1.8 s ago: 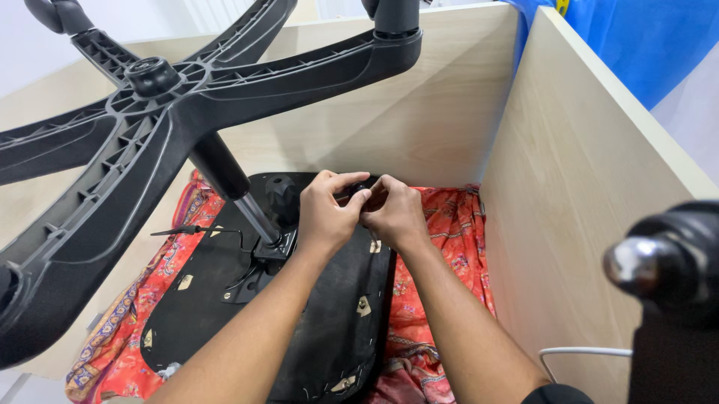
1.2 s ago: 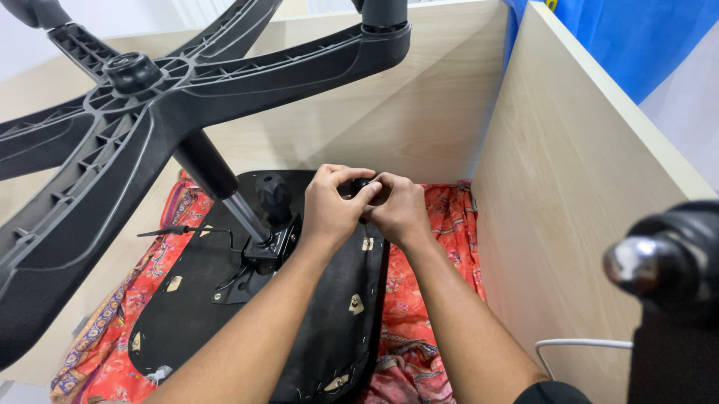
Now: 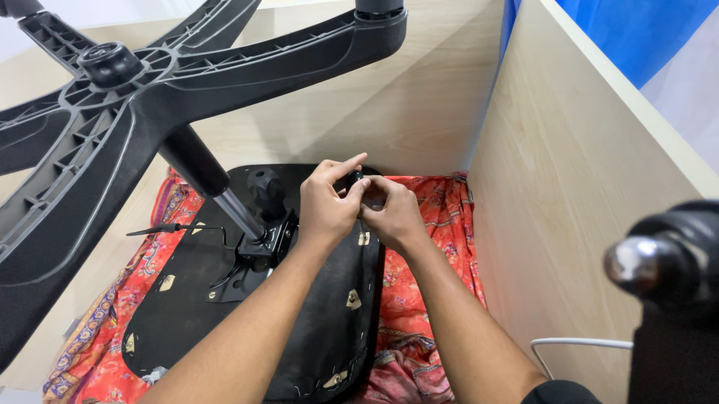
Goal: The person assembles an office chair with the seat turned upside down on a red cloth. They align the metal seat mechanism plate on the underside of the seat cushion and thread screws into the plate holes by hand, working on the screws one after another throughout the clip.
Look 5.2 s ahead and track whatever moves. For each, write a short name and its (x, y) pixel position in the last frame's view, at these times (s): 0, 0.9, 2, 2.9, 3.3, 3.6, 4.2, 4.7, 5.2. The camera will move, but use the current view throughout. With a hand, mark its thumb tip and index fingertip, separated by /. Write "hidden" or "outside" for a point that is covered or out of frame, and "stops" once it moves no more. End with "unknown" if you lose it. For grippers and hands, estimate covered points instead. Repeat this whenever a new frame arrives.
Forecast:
black office chair with wheeled base: (258, 242) (258, 242) (258, 242) (247, 248) (245, 250) (244, 248) (247, 244) (243, 235) (237, 233)
black-handled screwdriver: (357, 180) (383, 173) hidden (383, 268) stops
long metal screw: (364, 180) (352, 199) hidden (344, 200) stops
left hand: (364, 182)/(364, 153) (331, 212)/(339, 202) (233, 228)/(235, 214) (231, 183)/(208, 169) (223, 183)/(196, 179) (211, 189)/(192, 160) (227, 171)/(211, 153) (214, 165)/(207, 146) (134, 199)/(140, 179)
right hand: (356, 198)/(359, 183) (370, 186)/(387, 169) (298, 220)/(297, 209) (231, 211)/(233, 198) (220, 216)/(231, 212) (217, 215)/(236, 212) (226, 214)/(240, 212) (203, 199)/(212, 200) (202, 192)/(212, 196)

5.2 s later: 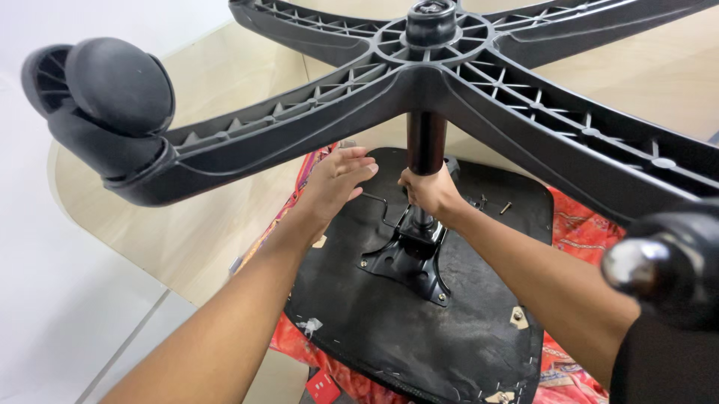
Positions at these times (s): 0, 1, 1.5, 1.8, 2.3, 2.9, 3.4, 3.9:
black office chair with wheeled base: (421, 224) (419, 246) (421, 253) (423, 252) (414, 246) (405, 250) (411, 247) (404, 255)
left hand: (373, 169)/(366, 153) (357, 188)/(363, 163) (346, 190)/(357, 167) (347, 191)/(357, 165) (373, 210)/(386, 176) (410, 171)/(401, 167) (406, 176)/(392, 158) (336, 270)/(319, 262)
right hand: (401, 178)/(411, 184) (412, 162)/(417, 181) (430, 163)/(437, 181) (439, 156)/(444, 179) (422, 165)/(427, 175) (398, 171)/(396, 183) (489, 219)/(500, 216) (507, 250)/(516, 235)

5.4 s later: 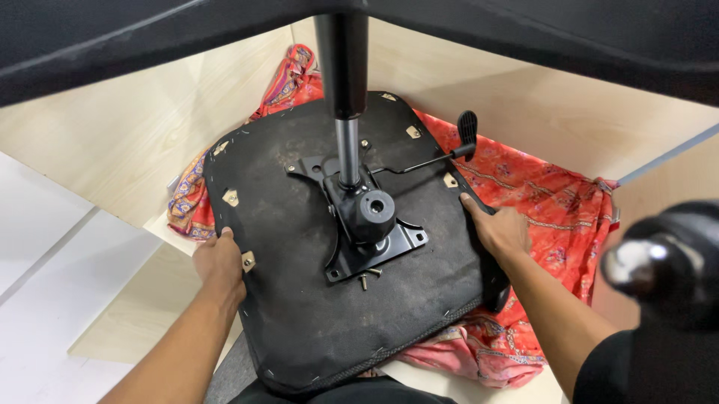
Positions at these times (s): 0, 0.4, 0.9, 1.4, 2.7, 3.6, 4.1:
black office chair with wheeled base: (352, 196) (374, 199) (367, 193) (366, 195) (369, 198) stops
long metal screw: (364, 282) (364, 282) hidden hidden hidden hidden (357, 331)
left hand: (227, 228)/(225, 233) (248, 191)/(249, 197) (247, 186)/(246, 192) (261, 191)/(249, 186) (342, 268)/(327, 233) (319, 285)/(312, 234) (320, 283)/(314, 242)
right hand: (462, 200)/(490, 226) (488, 232)/(509, 262) (480, 239)/(504, 276) (476, 247)/(498, 276) (322, 323)/(366, 266) (341, 310)/(348, 271) (355, 314)/(357, 296)

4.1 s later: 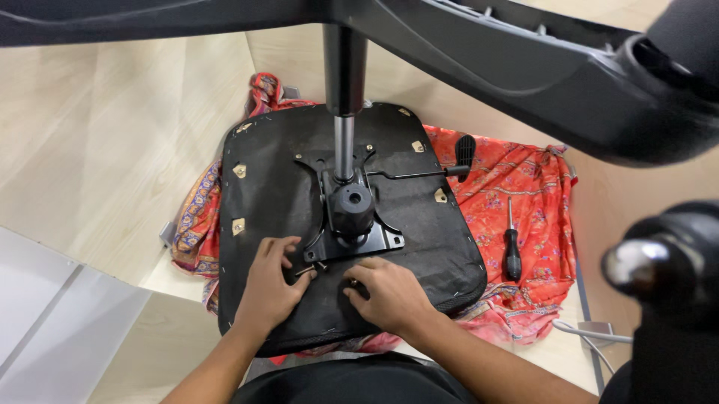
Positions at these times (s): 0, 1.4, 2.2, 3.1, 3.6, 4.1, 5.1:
black office chair with wheeled base: (346, 189) (346, 189) (354, 184) (364, 195) (364, 195) (377, 196) (349, 186)
long metal screw: (304, 270) (301, 269) (307, 258) (324, 266) (326, 262) (321, 262) (310, 270)
long metal screw: (355, 283) hidden (348, 246) (373, 237) (397, 138) (382, 156) (396, 230)
short metal screw: (321, 266) (316, 263) hidden (391, 282) stops
left hand: (312, 274)/(299, 238) (306, 267)/(296, 243) (308, 259)/(311, 251) (325, 265)/(327, 254) (327, 264)/(329, 253) (324, 261)/(323, 252) (319, 265)/(313, 253)
right hand: (350, 294)/(348, 278) (315, 267)/(325, 265) (359, 252)/(366, 243) (388, 240)/(379, 234) (424, 141)/(436, 122) (411, 155)/(455, 85) (403, 231)/(406, 222)

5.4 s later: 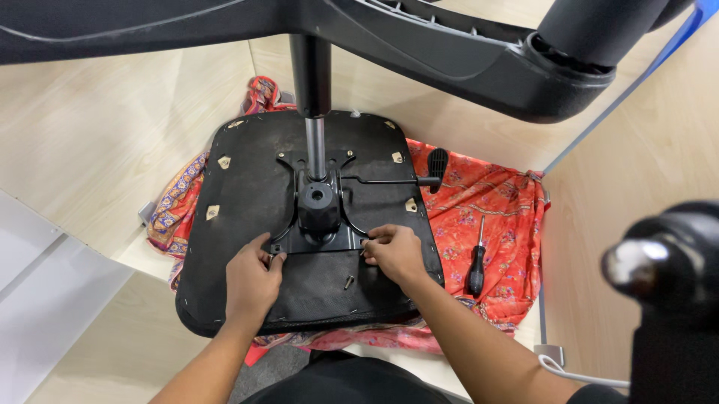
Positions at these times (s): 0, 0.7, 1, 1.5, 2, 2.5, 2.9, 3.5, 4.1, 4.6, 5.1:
long metal screw: (271, 259) (267, 258) (270, 260) (271, 263) (272, 264) (274, 266) (272, 264) (278, 264) (277, 268) (270, 259) (285, 257)
long metal screw: (365, 246) (368, 246) (370, 245) (372, 239) (370, 237) (380, 235) (390, 207) hidden hidden hidden (374, 270)
left hand: (282, 255)/(266, 235) (281, 253)/(273, 238) (284, 254)/(275, 238) (286, 254)/(276, 233) (286, 253)/(277, 235) (287, 253)/(278, 236) (287, 251)/(278, 234) (293, 252)/(284, 234) (294, 254)/(285, 235) (281, 258)/(280, 234) (294, 261)/(290, 242)
right hand: (366, 244)/(370, 236) (369, 242)/(368, 237) (371, 240)/(370, 235) (372, 237)/(375, 233) (370, 234)/(372, 236) (379, 230)/(382, 232) (398, 195)/(396, 197) (366, 163)/(362, 154) (368, 164)/(362, 150) (373, 197)/(367, 204) (387, 229)/(380, 227)

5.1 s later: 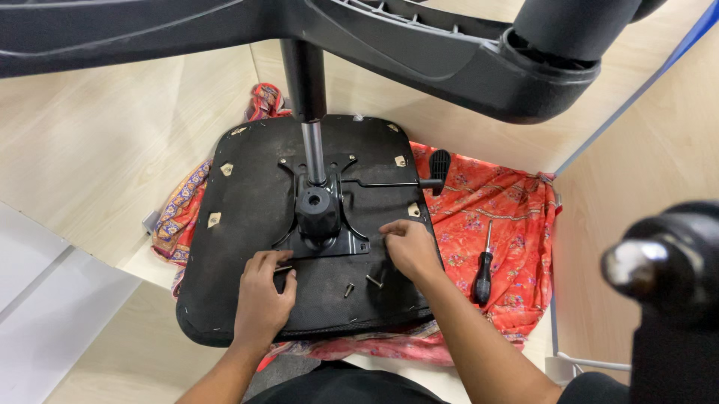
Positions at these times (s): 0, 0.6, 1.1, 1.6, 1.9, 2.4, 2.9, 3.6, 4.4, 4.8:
long metal screw: (283, 268) hidden hidden hidden (278, 277) (278, 276) (277, 274) (278, 275) (278, 277) (272, 283)
long metal screw: (374, 281) (370, 251) (373, 246) (373, 248) (374, 243) (365, 246) (359, 253) (359, 247) (367, 241) (363, 256)
left hand: (292, 272)/(288, 253) (287, 263)/(272, 242) (286, 262)/(272, 241) (286, 264)/(272, 242) (286, 266)/(269, 242) (285, 267)/(270, 242) (286, 270)/(274, 251) (284, 278)/(281, 262) (286, 279)/(282, 264) (279, 281)/(278, 264)
right hand: (387, 238)/(380, 236) (373, 252)/(381, 250) (374, 250)/(381, 252) (375, 253)/(381, 255) (375, 247)/(378, 249) (368, 248)/(368, 242) (361, 254)/(364, 243) (356, 245)/(373, 249) (369, 239)/(368, 234) (364, 258)/(363, 253)

